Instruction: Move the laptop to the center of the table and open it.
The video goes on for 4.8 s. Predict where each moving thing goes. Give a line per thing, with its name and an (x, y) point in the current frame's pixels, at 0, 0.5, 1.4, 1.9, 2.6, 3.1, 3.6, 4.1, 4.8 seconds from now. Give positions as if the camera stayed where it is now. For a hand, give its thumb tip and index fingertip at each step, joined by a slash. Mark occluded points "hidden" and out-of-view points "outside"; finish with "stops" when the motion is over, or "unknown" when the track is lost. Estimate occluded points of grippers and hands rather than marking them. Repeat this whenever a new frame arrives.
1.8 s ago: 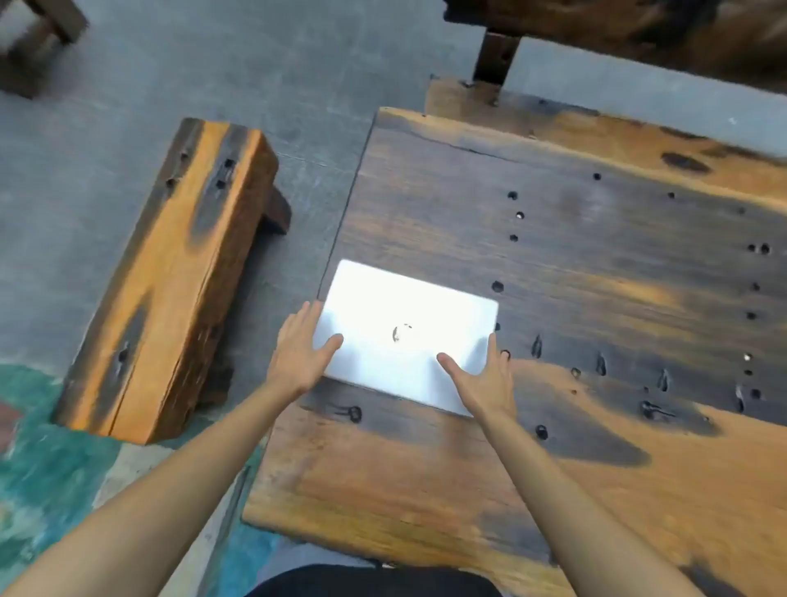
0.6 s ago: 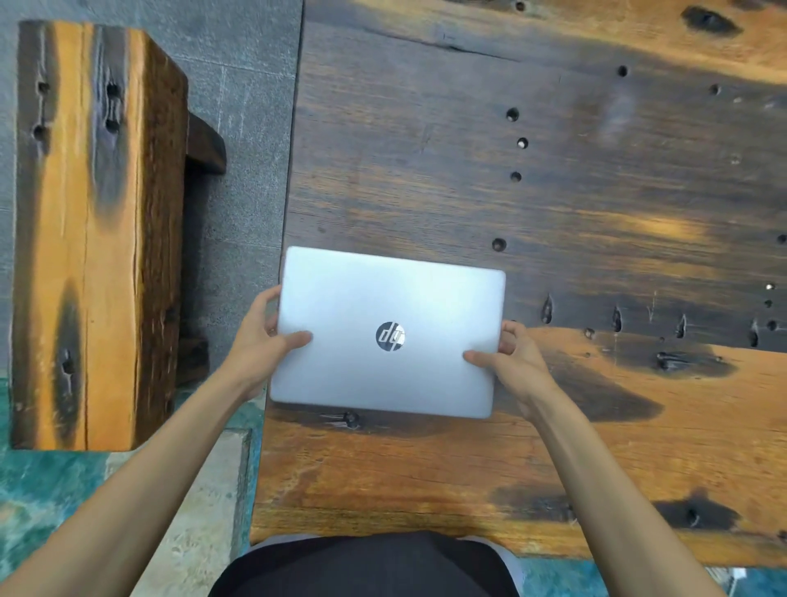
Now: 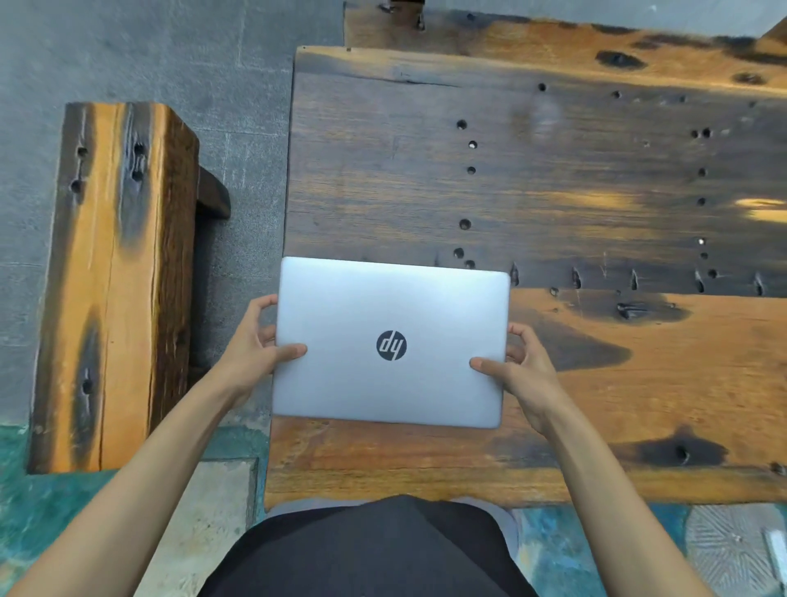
silver HP laptop: (391, 343) (480, 417) (762, 519) outside outside outside outside outside outside
left hand: (305, 353)/(286, 303) (393, 412)/(383, 358) (685, 468)/(687, 414) (773, 431)/(770, 386) outside outside outside outside outside
right hand: (471, 364)/(496, 331) (561, 457)/(588, 423) outside outside outside outside outside outside outside

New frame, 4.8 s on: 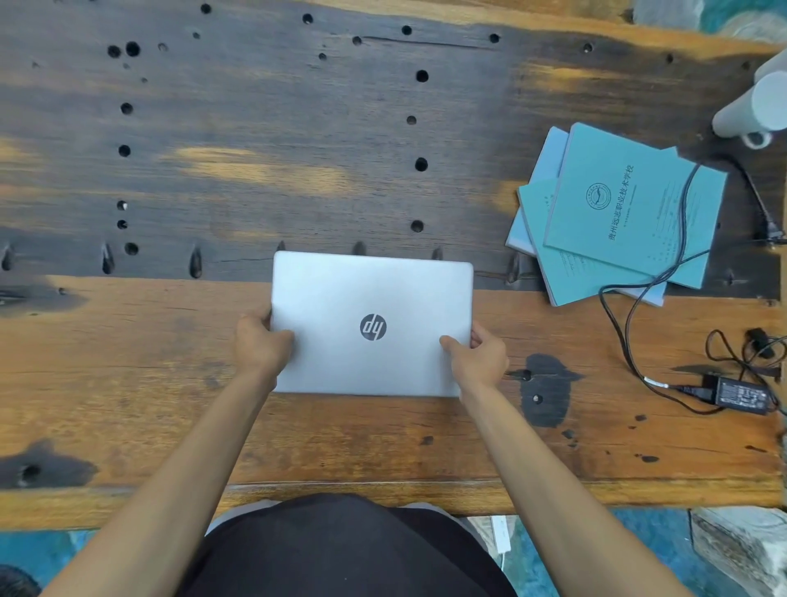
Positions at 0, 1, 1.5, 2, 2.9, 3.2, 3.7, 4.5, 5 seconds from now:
silver HP laptop: (373, 325) (377, 313) (378, 313) (379, 321) (376, 298) (375, 288) (376, 281) (370, 260) (370, 260)
left hand: (283, 339)/(290, 313) (275, 379)/(257, 353) (271, 415)/(255, 364) (310, 427)/(320, 385) (289, 409)/(336, 390) (296, 414)/(331, 369) (300, 415)/(332, 369) (334, 383)/(327, 320) (469, 442)/(483, 374)
right hand: (443, 339)/(455, 326) (367, 407)/(349, 344) (365, 408)/(344, 358) (374, 380)/(352, 350) (386, 232)/(410, 183) (388, 171)/(402, 122) (389, 146)/(405, 95) (467, 244)/(488, 178) (638, 452)/(699, 417)

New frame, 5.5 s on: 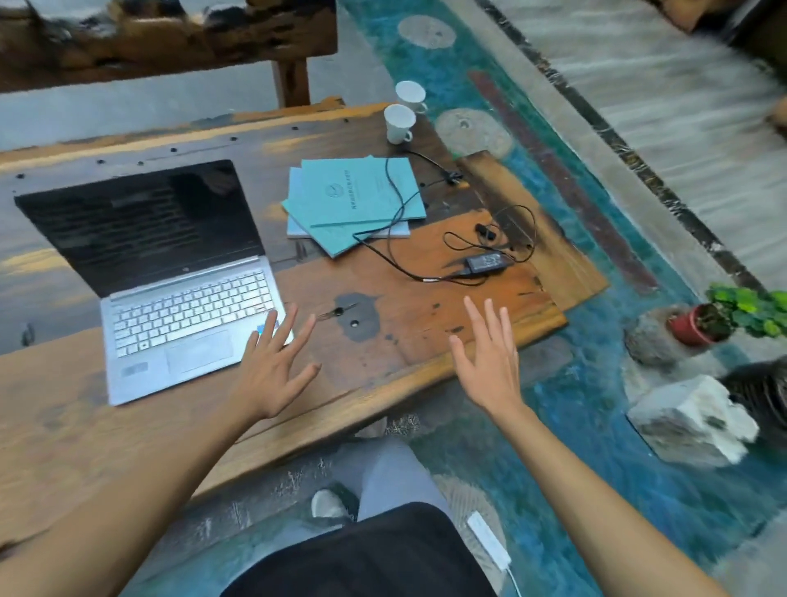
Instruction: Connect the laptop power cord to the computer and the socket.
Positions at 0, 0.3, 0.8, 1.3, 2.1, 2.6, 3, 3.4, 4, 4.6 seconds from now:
black laptop power adapter with cord: (486, 262) (486, 262) (486, 262) (486, 262) (485, 261) (484, 214) (481, 201) (464, 218) (471, 243) (479, 267)
left hand: (317, 362)/(310, 317) (358, 314)/(351, 274) (418, 199)/(411, 175) (430, 167)/(445, 145) (442, 143)/(444, 144) (395, 78)/(392, 74) (322, 62)/(318, 64) (241, 152)/(252, 158) (236, 265)/(241, 268) (249, 281)/(245, 258)
right hand: (456, 337)/(470, 298) (496, 332)/(512, 293) (492, 229)/(501, 206) (459, 173)/(466, 179) (468, 179)/(476, 182) (441, 166)/(445, 161) (369, 201)/(374, 194) (299, 241)/(301, 232) (282, 258)/(288, 250) (285, 264)/(289, 261)

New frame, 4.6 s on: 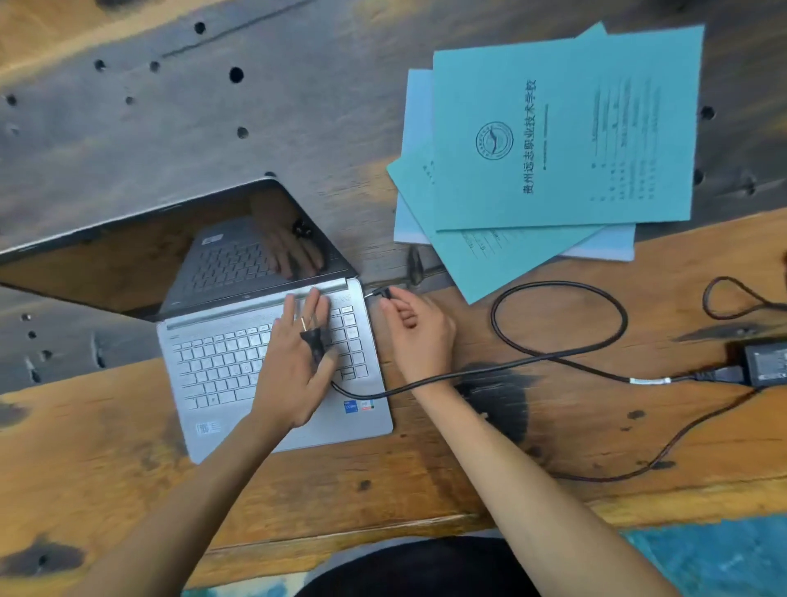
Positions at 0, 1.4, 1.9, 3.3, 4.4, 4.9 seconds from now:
black laptop power adapter with cord: (765, 364) (750, 366) (754, 365) outside (718, 342) (728, 358)
left hand: (331, 347)/(325, 294) (339, 350)/(326, 299) (341, 354)/(324, 301) outside (784, 397)/outside outside
right hand: (386, 302)/(393, 291) (364, 317)/(381, 294) (365, 326)/(380, 295) outside outside outside

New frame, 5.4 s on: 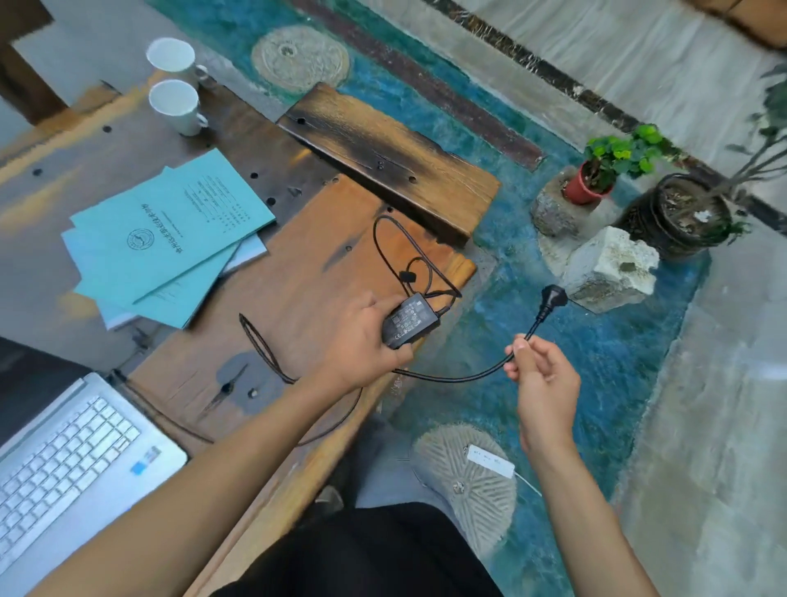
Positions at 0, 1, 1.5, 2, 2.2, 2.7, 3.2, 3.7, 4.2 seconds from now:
black laptop power adapter with cord: (408, 321) (597, 553) (505, 514) (449, 477) (444, 465) (436, 448) (431, 447) (423, 453) (419, 451)
left hand: (412, 348)/(407, 307) (568, 559)/(553, 517) (488, 524)/(481, 499) (439, 484)/(435, 464) (440, 473)/(433, 455) (439, 456)/(428, 438) (433, 453)/(419, 438) (415, 459)/(428, 455) (413, 452)/(429, 443)
right hand: (520, 345)/(513, 341) outside (549, 559)/(571, 534) (487, 504)/(491, 492) (485, 489)/(485, 479) (481, 473)/(481, 463) (484, 465)/(481, 456) (480, 458)/(480, 450) (480, 457)/(480, 453)

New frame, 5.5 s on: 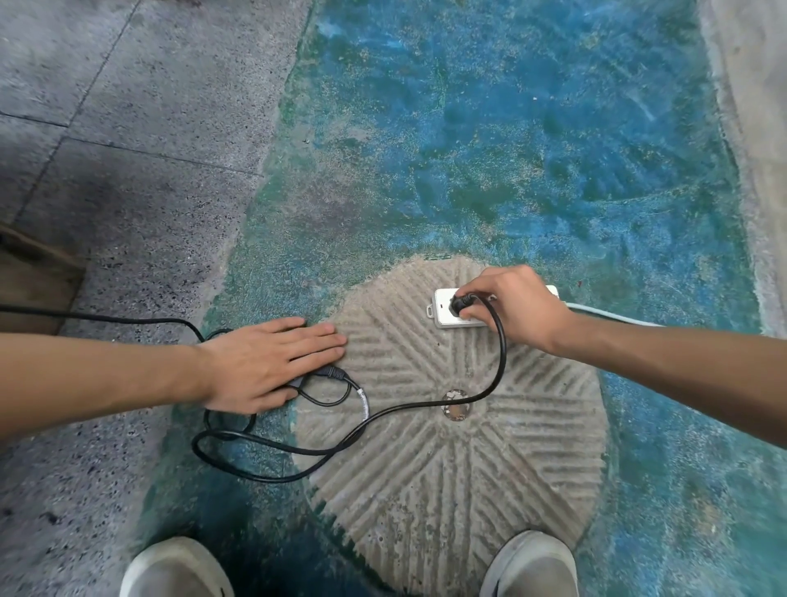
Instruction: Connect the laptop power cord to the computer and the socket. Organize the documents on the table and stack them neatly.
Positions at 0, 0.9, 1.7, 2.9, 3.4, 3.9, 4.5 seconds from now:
black laptop power adapter with cord: (293, 373) (133, 353) stops
left hand: (306, 392)/(343, 343) (335, 356)/(362, 295) unknown
right hand: (463, 311)/(458, 292) (509, 265)/(472, 238) unknown

